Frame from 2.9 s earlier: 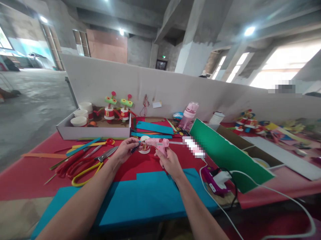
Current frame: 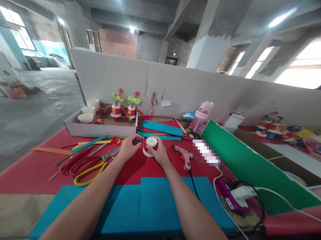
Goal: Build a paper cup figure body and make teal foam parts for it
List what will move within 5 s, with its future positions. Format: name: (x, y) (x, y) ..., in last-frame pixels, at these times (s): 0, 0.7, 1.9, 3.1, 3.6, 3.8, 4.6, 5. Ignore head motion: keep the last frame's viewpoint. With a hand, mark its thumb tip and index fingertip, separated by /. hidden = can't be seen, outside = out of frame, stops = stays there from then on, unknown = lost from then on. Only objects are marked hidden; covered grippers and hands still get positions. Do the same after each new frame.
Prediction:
pink hot glue gun: (185, 155) (185, 155) (187, 151) (154, 144) (155, 143) (155, 143) (174, 144) (188, 152)
left hand: (142, 144)/(143, 139) (143, 143)/(145, 141) (136, 138)/(135, 133) (138, 140)/(138, 135) (138, 141)/(138, 135) (138, 141)/(138, 135) (136, 139)/(136, 134) (137, 138)/(136, 134)
right hand: (147, 146)/(152, 138) (147, 146)/(150, 138) (186, 155)/(187, 155) (151, 148)/(152, 152) (152, 147)/(152, 150) (151, 147)/(152, 150) (170, 146)/(170, 151) (186, 154)/(189, 163)

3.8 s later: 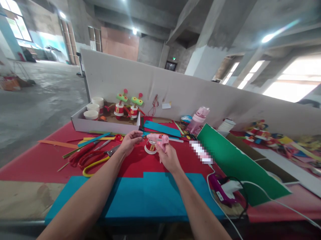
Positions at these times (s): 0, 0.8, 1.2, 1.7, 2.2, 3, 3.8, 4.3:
pink hot glue gun: (160, 140) (176, 142) (186, 151) stops
left hand: (143, 138)/(142, 133) (141, 136)/(140, 132) (141, 136)/(140, 132) (144, 137)/(140, 132) (145, 141)/(146, 135) (146, 142)/(148, 136) (147, 143)/(149, 138) (136, 131)/(136, 129)
right hand: (156, 144)/(155, 147) (172, 144)/(171, 149) (184, 153)/(186, 161) (148, 145)/(156, 137) (147, 146)/(153, 139) stops

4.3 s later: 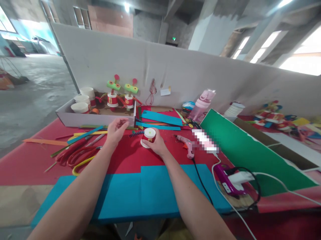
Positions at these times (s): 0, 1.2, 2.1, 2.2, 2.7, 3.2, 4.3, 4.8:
teal and black folded spring strip: hidden hidden (166, 135) (167, 136) (177, 139) (180, 142) (172, 154) (171, 147)
left hand: (129, 123)/(129, 120) (143, 117)/(146, 120) (164, 140)/(160, 137) (165, 144)/(162, 139) (166, 144)/(162, 149) (169, 155)/(168, 159) (170, 179)/(174, 181) (170, 147)/(168, 142)
right hand: (142, 140)/(150, 129) (164, 130)/(160, 129) (174, 131)/(169, 127) (174, 133)/(169, 129) (181, 133)/(177, 129) (183, 136)/(182, 136) (171, 153)/(172, 149) (171, 147)/(171, 145)

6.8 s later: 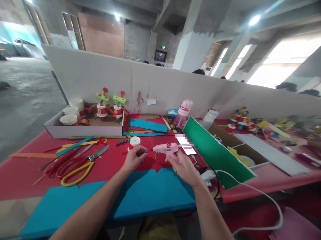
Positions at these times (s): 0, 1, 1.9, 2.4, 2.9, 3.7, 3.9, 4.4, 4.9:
teal and black folded spring strip: (144, 153) (145, 153) (144, 154) (145, 156) (150, 156) (152, 138) (151, 137) (148, 139) (147, 140)
left hand: (148, 154)/(147, 152) (148, 154)/(148, 151) (148, 154)/(148, 152) (148, 153)/(148, 149) (146, 152)/(146, 148) (121, 121)/(120, 116) (132, 134)/(130, 126) (137, 146)/(137, 137) (136, 145)/(137, 136)
right hand: (168, 155)/(166, 154) (166, 155)/(165, 154) (166, 155)/(165, 153) (169, 151)/(168, 155) (173, 149)/(175, 152) (150, 136)/(150, 135) (148, 138)/(148, 136) (146, 140)/(144, 138) (145, 141)/(143, 139)

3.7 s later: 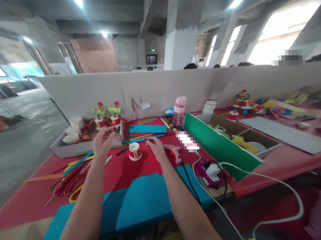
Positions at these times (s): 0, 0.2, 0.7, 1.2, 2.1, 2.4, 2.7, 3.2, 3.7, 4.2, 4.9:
left hand: (114, 132)/(113, 126) (128, 141)/(126, 134) (137, 152)/(135, 143) (136, 151)/(136, 143) (136, 151)/(136, 143) (136, 151)/(136, 142) (136, 151)/(136, 143) (136, 151)/(136, 143) (136, 152)/(136, 140) (139, 168)/(133, 175) (142, 173)/(139, 177)
right hand: (147, 139)/(147, 139) (145, 142)/(146, 140) (145, 145)/(142, 143) (144, 146)/(141, 144) (142, 146)/(140, 144) (142, 146)/(140, 144) (142, 146)/(139, 144) (142, 146)/(139, 145) (140, 146)/(139, 143) (151, 139)/(149, 145) (140, 150)/(138, 158)

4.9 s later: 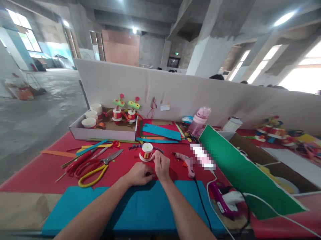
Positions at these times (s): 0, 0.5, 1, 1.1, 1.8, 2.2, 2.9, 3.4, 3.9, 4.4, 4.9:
lime green folded spring strip: hidden hidden hidden hidden (138, 140) (145, 149) stops
left hand: (152, 177)/(148, 180) (153, 170)/(147, 176) (142, 138)/(144, 140) (142, 142)/(145, 143) (138, 139)/(137, 136) (143, 151)/(142, 147) (146, 152)/(145, 147) (146, 153)/(147, 148) (147, 153)/(148, 149) (148, 153)/(149, 148) (146, 150)/(146, 145)
right hand: (157, 152)/(153, 160) (157, 151)/(153, 159) (154, 152)/(152, 160) (153, 152)/(151, 160) (153, 151)/(150, 157) (149, 152)/(150, 148) (149, 153)/(150, 150) (150, 152)/(149, 149) (151, 152)/(149, 152) (153, 151)/(151, 154) (157, 147)/(155, 149)

